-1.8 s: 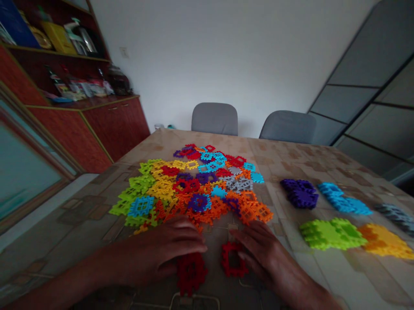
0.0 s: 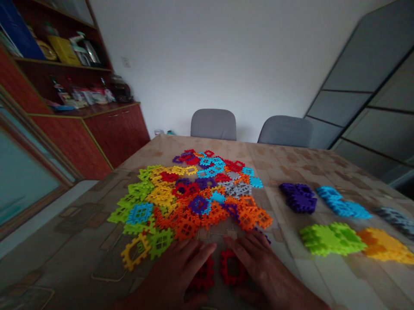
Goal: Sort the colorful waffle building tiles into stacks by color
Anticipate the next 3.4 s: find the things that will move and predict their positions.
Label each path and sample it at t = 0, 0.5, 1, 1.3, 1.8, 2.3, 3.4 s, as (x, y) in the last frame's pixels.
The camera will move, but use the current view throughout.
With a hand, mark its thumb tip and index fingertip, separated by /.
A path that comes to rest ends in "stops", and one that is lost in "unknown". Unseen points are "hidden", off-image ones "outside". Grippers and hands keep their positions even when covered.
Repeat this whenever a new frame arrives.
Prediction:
red window tile: (191, 189) (191, 187) (189, 187) (172, 219) (169, 224) (127, 188) (131, 202)
red arch tile: (182, 190) (182, 190) (182, 190) (182, 190) (182, 190) (182, 190) (150, 238)
left hand: (198, 291)/(213, 249) (191, 192)/(199, 184) (189, 186)/(198, 184) (175, 218)/(184, 211) (169, 227)/(186, 214) (135, 187)/(138, 178) (133, 205)/(144, 194)
right hand: (241, 288)/(222, 239) (239, 273)/(224, 241) (239, 267)/(225, 241) (239, 262)/(224, 241) (224, 233)/(208, 213) (183, 217)/(177, 215) (159, 242)/(147, 225)

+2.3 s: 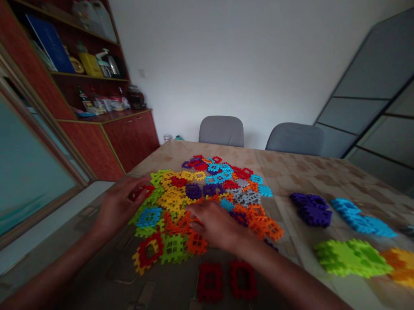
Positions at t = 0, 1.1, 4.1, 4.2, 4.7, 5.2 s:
red window tile: (142, 192) (145, 206) (209, 278) (209, 278) (209, 281) (210, 283)
red arch tile: (151, 250) (163, 243) outside outside (247, 278) (242, 279)
left hand: (149, 191)/(152, 183) (145, 208)/(155, 198) (195, 296)/(216, 264) (197, 301)/(212, 262) (195, 299)/(213, 262) (198, 305)/(217, 258)
right hand: (193, 224)/(187, 221) (170, 247)/(159, 229) outside/(274, 306) outside/(274, 300) (254, 303)/(248, 274) outside/(238, 269)

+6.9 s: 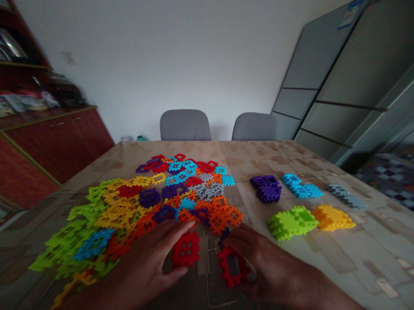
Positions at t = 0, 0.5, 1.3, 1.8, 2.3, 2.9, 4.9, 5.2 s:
red window tile stack: (186, 250) (205, 211) (237, 164) (242, 164) (241, 162) stops
red frame tile stack: (233, 267) (251, 214) (253, 161) stops
red window tile: (186, 248) (205, 210) hidden hidden hidden hidden hidden hidden
red arch tile: (233, 265) (250, 213) (253, 160) (251, 162) (251, 160) hidden hidden hidden
left hand: (175, 263)/(191, 225) (201, 220)/(210, 193) (239, 165)/(238, 160) (242, 165)/(241, 161) (241, 164)/(240, 160) (243, 162)/(241, 158) (151, 252)/(163, 245) (160, 259)/(174, 247)
right hand: (243, 289)/(223, 258) (257, 226)/(244, 213) (252, 166)/(251, 164) (250, 167)/(249, 165) (249, 164)/(248, 161) (249, 163)/(248, 160) (176, 174)/(178, 169) (163, 231)/(155, 230)

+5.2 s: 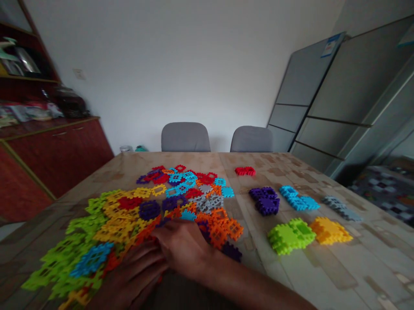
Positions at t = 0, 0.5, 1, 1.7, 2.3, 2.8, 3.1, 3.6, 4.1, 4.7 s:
purple window tile: (166, 228) (166, 228) (166, 228) (166, 228) (161, 237) (179, 264) (178, 305) (182, 308) (172, 309) (172, 309)
solid purple tile: (231, 253) (231, 253) (231, 253) (231, 253) (231, 253) (231, 253) (227, 255) (222, 261) (221, 269) (217, 282)
left hand: (160, 275)/(175, 262) (164, 279)/(177, 266) (158, 285)/(175, 266) (144, 244)/(156, 222) (165, 242)/(172, 215) (168, 266)/(187, 257) outside/(197, 272) outside/(198, 291) (160, 266)/(179, 261) (144, 214)/(153, 204)
right hand: (163, 245)/(155, 244) (194, 279)/(176, 279) (211, 247)/(191, 248) (215, 236)/(198, 234) (210, 238)/(196, 238) (222, 220)/(213, 222) (225, 264)/(222, 243) (222, 272)/(209, 253) (233, 287)/(223, 267) (227, 275)/(215, 262)

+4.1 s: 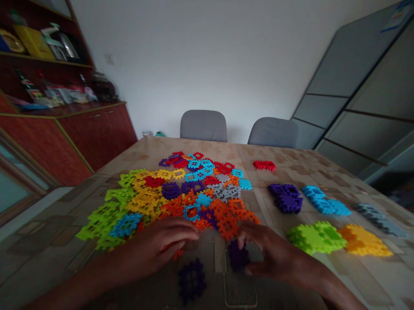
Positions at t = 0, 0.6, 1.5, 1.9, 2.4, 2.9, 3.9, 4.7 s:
solid purple tile: (238, 255) (231, 263) stops
purple arch tile: (171, 191) (170, 191) (178, 246) (181, 258) (170, 272) (151, 295) stops
purple window tile: (188, 188) (188, 188) (188, 188) (188, 188) (188, 188) (188, 188) (170, 189) (159, 290)
purple frame tile: hidden hidden (191, 187) (191, 187) (191, 187) (190, 187) (199, 189) (215, 264)
left hand: (183, 241)/(200, 240) (167, 193)/(174, 185) (179, 257)/(191, 224) (189, 290)/(200, 248) unknown
right hand: (250, 274)/(241, 254) (243, 262)/(231, 248) (221, 218)/(214, 219) (226, 219)/(217, 220) (221, 208)/(214, 211) (192, 190)/(192, 184) (198, 183)/(198, 181) (215, 263)/(203, 238)

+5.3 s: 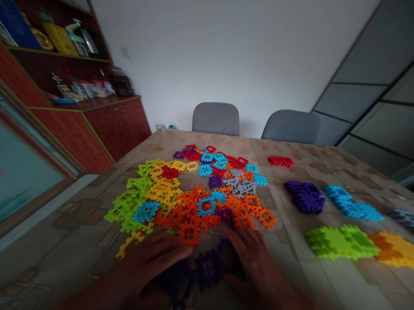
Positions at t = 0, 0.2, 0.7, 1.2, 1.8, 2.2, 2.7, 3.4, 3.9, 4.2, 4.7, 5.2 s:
purple arch tile: (179, 286) (179, 286) (179, 286) (178, 289) (178, 292) (185, 287) (191, 281) (189, 275) (189, 275) (189, 275) (189, 275) hidden
purple window tile: (169, 277) (165, 234) (148, 207) (203, 270) (207, 274) (218, 273) (223, 269) stops
purple frame tile: (227, 257) (217, 260) (178, 286) hidden hidden hidden hidden hidden hidden hidden hidden hidden
purple waffle tile: (215, 182) (215, 182) (215, 182) (215, 182) (215, 182) (215, 182) (215, 182) (216, 181) (211, 184) (208, 185) (207, 177) (226, 263)
left hand: (166, 291)/(185, 248) (165, 250)/(172, 216) (153, 215)/(151, 191) (187, 291)/(215, 247) (156, 303)/(195, 268) (173, 298)/(205, 264) (174, 290)/(204, 251) (212, 190)/(215, 184) (212, 179)/(213, 173) (211, 184)/(213, 176) (209, 182)/(213, 165) (199, 285)/(236, 250)
right hand: (234, 279)/(217, 229) (229, 288)/(212, 231) (191, 291)/(156, 262) (238, 250)/(223, 242) (212, 301)/(197, 251) (218, 300)/(206, 248) (222, 293)/(208, 238) (233, 252)/(223, 245) (238, 242)/(229, 241) (237, 240)/(228, 238) (242, 231)/(231, 228) (256, 213)/(246, 210)

